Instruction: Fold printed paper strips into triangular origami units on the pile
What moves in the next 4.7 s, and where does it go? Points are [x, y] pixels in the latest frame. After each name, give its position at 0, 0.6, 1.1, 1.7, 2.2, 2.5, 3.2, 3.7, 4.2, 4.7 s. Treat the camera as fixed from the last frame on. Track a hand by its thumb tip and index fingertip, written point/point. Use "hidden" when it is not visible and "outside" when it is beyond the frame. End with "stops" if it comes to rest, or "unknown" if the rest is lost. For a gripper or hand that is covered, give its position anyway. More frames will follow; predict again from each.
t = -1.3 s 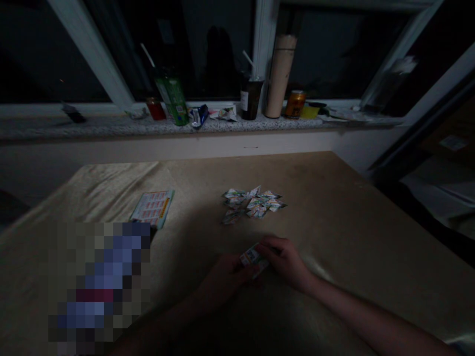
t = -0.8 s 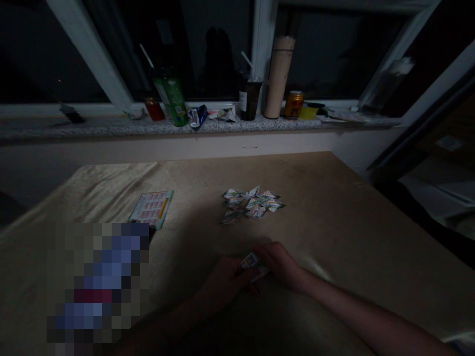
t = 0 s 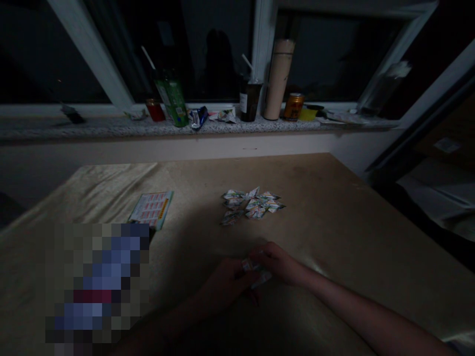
small folded printed paper: [256, 272] [256, 273] [254, 269] [250, 257] [250, 255] [246, 258] [241, 251] stops
left hand: [261, 274]/[259, 289] [249, 256]/[253, 277] [245, 255]/[243, 285] [241, 251]/[238, 271] [243, 252]/[242, 273] [242, 249]/[242, 272] [241, 244]/[242, 266] [250, 273]/[243, 234] [248, 274]/[248, 252] [244, 264]/[246, 255]
right hand: [250, 255]/[257, 273] [252, 250]/[253, 271] [252, 250]/[251, 270] [252, 255]/[253, 271] [246, 273]/[251, 285] [251, 253]/[257, 280] [249, 265]/[245, 249] [252, 266]/[249, 255] [253, 264]/[251, 254] [253, 260]/[252, 259]

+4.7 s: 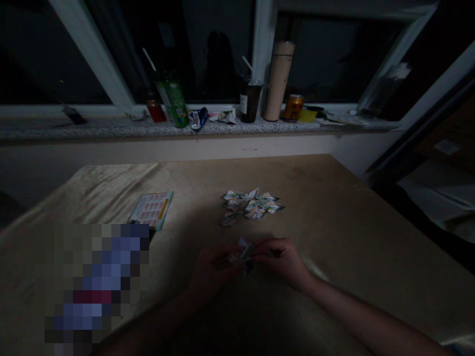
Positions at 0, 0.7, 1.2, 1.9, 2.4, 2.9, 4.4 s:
left hand: [244, 264]/[245, 256] [241, 257]/[237, 240] [235, 252]/[237, 248] [237, 251]/[242, 259] [239, 253]/[243, 257] [242, 253]/[243, 265] [240, 251]/[240, 265]
right hand: [252, 261]/[251, 260] [252, 253]/[253, 249] [254, 252]/[255, 246] [254, 252]/[254, 250] [252, 253]/[253, 255] [250, 255]/[250, 255] [252, 249]/[258, 265]

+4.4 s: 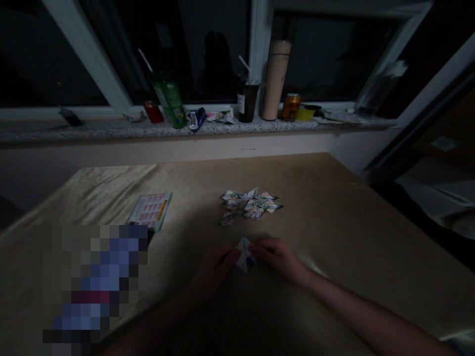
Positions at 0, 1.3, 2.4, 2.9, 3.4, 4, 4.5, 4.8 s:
small folded printed paper: [245, 255] [251, 257] [246, 249] [242, 247] [248, 241] [250, 243] [245, 246] [242, 243]
left hand: [239, 251]/[239, 265] [240, 256]/[238, 269] [239, 246]/[240, 254] [243, 252]/[244, 251] [240, 247]/[237, 236] [248, 267]/[247, 236] [247, 260]/[251, 246] [238, 244]/[243, 238]
right hand: [251, 249]/[257, 264] [249, 251]/[250, 261] [251, 249]/[256, 260] [248, 252]/[255, 263] [250, 250]/[257, 261] [254, 254]/[257, 262] [246, 265]/[248, 265] [252, 260]/[249, 252]

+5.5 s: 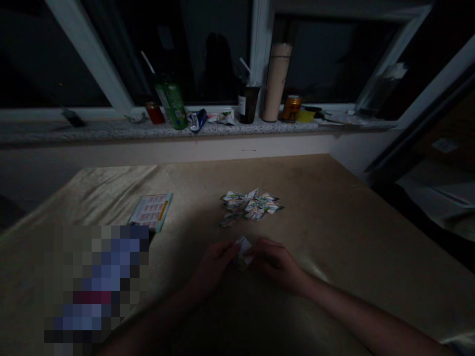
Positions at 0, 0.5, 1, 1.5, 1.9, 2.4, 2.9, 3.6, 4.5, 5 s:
left hand: [242, 246]/[246, 253] [241, 245]/[244, 258] [244, 257]/[246, 265] [247, 258]/[248, 265] [244, 254]/[244, 270] [245, 254]/[243, 274] [246, 257]/[247, 268] [243, 254]/[244, 270] [246, 257]/[241, 272] [243, 253]/[235, 275]
right hand: [254, 260]/[245, 258] [251, 272]/[245, 262] [253, 256]/[249, 258] [254, 251]/[249, 246] [253, 251]/[247, 240] [251, 251]/[241, 251] [250, 251]/[243, 252] [249, 252]/[249, 266] [250, 255]/[256, 274] [250, 257]/[256, 272]

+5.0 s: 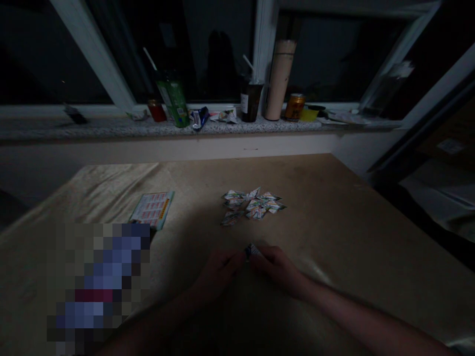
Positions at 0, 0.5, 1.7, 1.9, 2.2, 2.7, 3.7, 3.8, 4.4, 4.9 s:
left hand: [244, 252]/[236, 274] [242, 254]/[237, 272] [245, 254]/[248, 245] [245, 253]/[251, 240] [251, 268]/[254, 244] [251, 266]/[253, 248] [251, 261]/[250, 247] [251, 262]/[250, 247] [249, 259]/[249, 244] [248, 253]/[254, 258]
right hand: [251, 257]/[257, 271] [249, 256]/[255, 269] [250, 257]/[257, 267] [253, 246]/[255, 262] [251, 250]/[253, 261] [248, 257]/[259, 258] [250, 255]/[246, 247] [249, 256]/[245, 247] [254, 255]/[246, 245] [257, 252]/[246, 240]

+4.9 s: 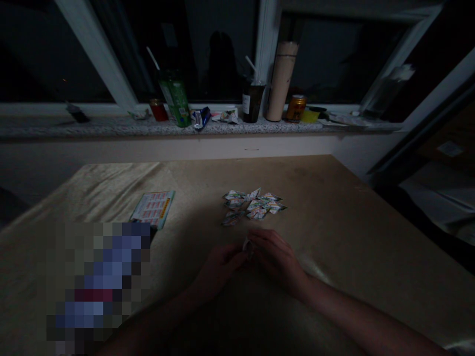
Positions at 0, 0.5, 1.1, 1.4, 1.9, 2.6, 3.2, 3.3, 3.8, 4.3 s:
small folded printed paper: [247, 246] [244, 251] [243, 247] [244, 247] [246, 254] [247, 265] [254, 270] [253, 268] [252, 259] [252, 262]
left hand: [249, 253]/[254, 258] [242, 249]/[249, 258] [250, 260]/[250, 257] [252, 263]/[250, 250] [254, 270]/[251, 264] [256, 275]/[254, 290] [254, 268]/[252, 283] [253, 264]/[249, 280] [245, 256]/[241, 277] [247, 254]/[240, 276]
right hand: [258, 252]/[247, 240] [254, 259]/[242, 249] [252, 263]/[242, 257] [259, 252]/[249, 239] [250, 253]/[246, 257] [249, 258]/[253, 277] [249, 258]/[251, 280] [249, 261]/[248, 281] [247, 272]/[257, 286] [252, 253]/[258, 271]

